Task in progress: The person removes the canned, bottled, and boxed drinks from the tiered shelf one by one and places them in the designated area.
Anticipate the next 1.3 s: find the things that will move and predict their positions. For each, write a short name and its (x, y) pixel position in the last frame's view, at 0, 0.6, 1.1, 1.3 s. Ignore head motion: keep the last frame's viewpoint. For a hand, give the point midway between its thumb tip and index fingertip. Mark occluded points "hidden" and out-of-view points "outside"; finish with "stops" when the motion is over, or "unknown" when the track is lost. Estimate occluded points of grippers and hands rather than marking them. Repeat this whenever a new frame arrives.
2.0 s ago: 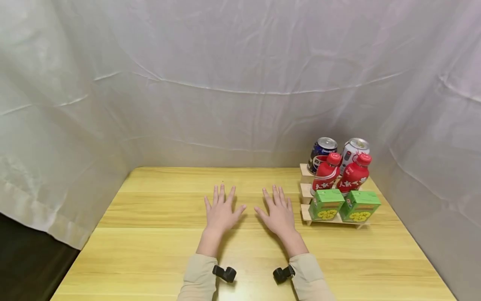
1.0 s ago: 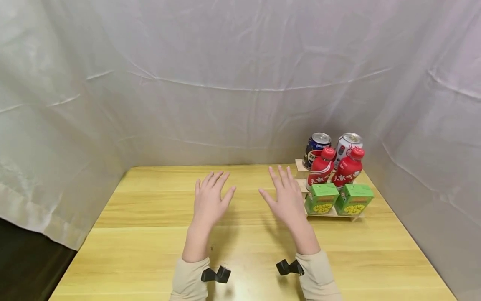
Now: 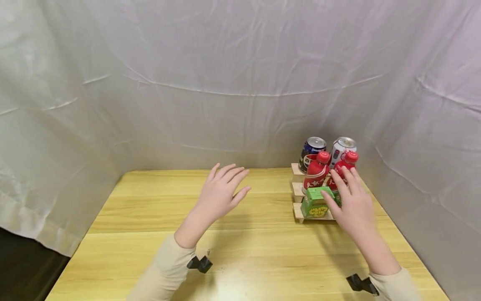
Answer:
left hand: (250, 179) (280, 160) (294, 147) (298, 146)
right hand: (328, 181) (367, 198) (371, 213) (369, 218)

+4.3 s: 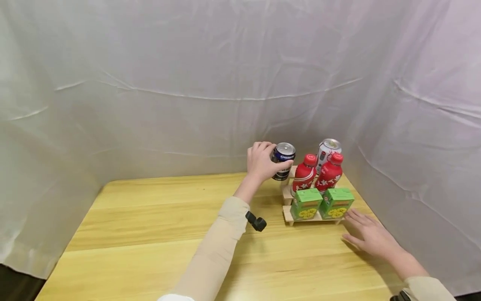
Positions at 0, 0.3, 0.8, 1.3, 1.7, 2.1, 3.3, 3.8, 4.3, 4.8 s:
dark blue Pepsi can: (283, 161) (277, 167) (260, 174) (230, 187) (216, 191) (197, 196) (173, 198) stops
left hand: (285, 153) (279, 159) (262, 167) (235, 179) (220, 183) (200, 188) (175, 189) (174, 189) (171, 189) (168, 187)

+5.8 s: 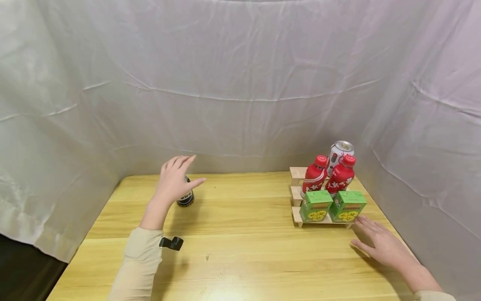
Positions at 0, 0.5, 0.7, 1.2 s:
left hand: (202, 168) (232, 152) (245, 148) (281, 142)

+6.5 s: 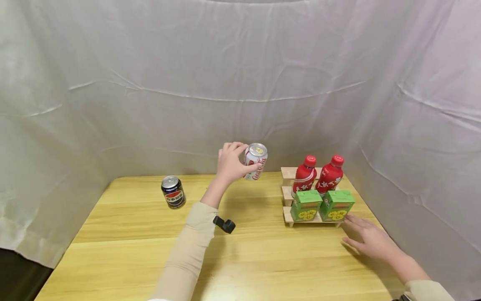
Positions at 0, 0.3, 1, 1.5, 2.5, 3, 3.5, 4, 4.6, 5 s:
silver Coca-Cola can: (255, 161) (245, 168) (223, 180) (221, 188) (221, 191) stops
left hand: (256, 155) (245, 163) (226, 176) (224, 184) (221, 186) (219, 185) (218, 183) (221, 174) (245, 170) (267, 167)

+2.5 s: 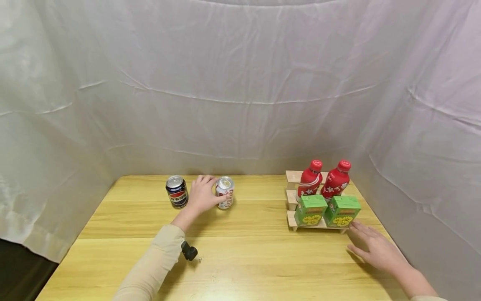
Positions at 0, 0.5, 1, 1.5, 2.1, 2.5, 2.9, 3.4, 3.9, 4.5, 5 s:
left hand: (225, 187) (223, 186) (222, 184) (225, 175) (250, 172) (272, 170) (289, 171) (307, 175) (313, 177) (314, 179) (310, 177)

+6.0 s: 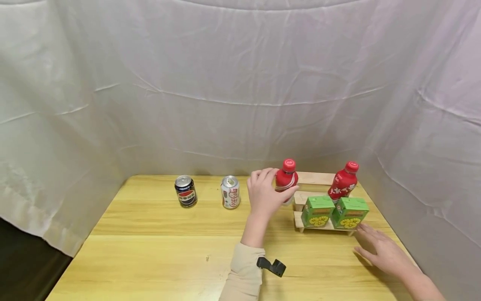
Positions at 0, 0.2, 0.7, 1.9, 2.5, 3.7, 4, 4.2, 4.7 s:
red bottle with white stripe: (286, 181) (278, 185) (256, 194) (198, 202) (187, 208) stops
left hand: (291, 179) (283, 182) (260, 191) (201, 198) (189, 203) (181, 196) (184, 188) (194, 183) (235, 178)

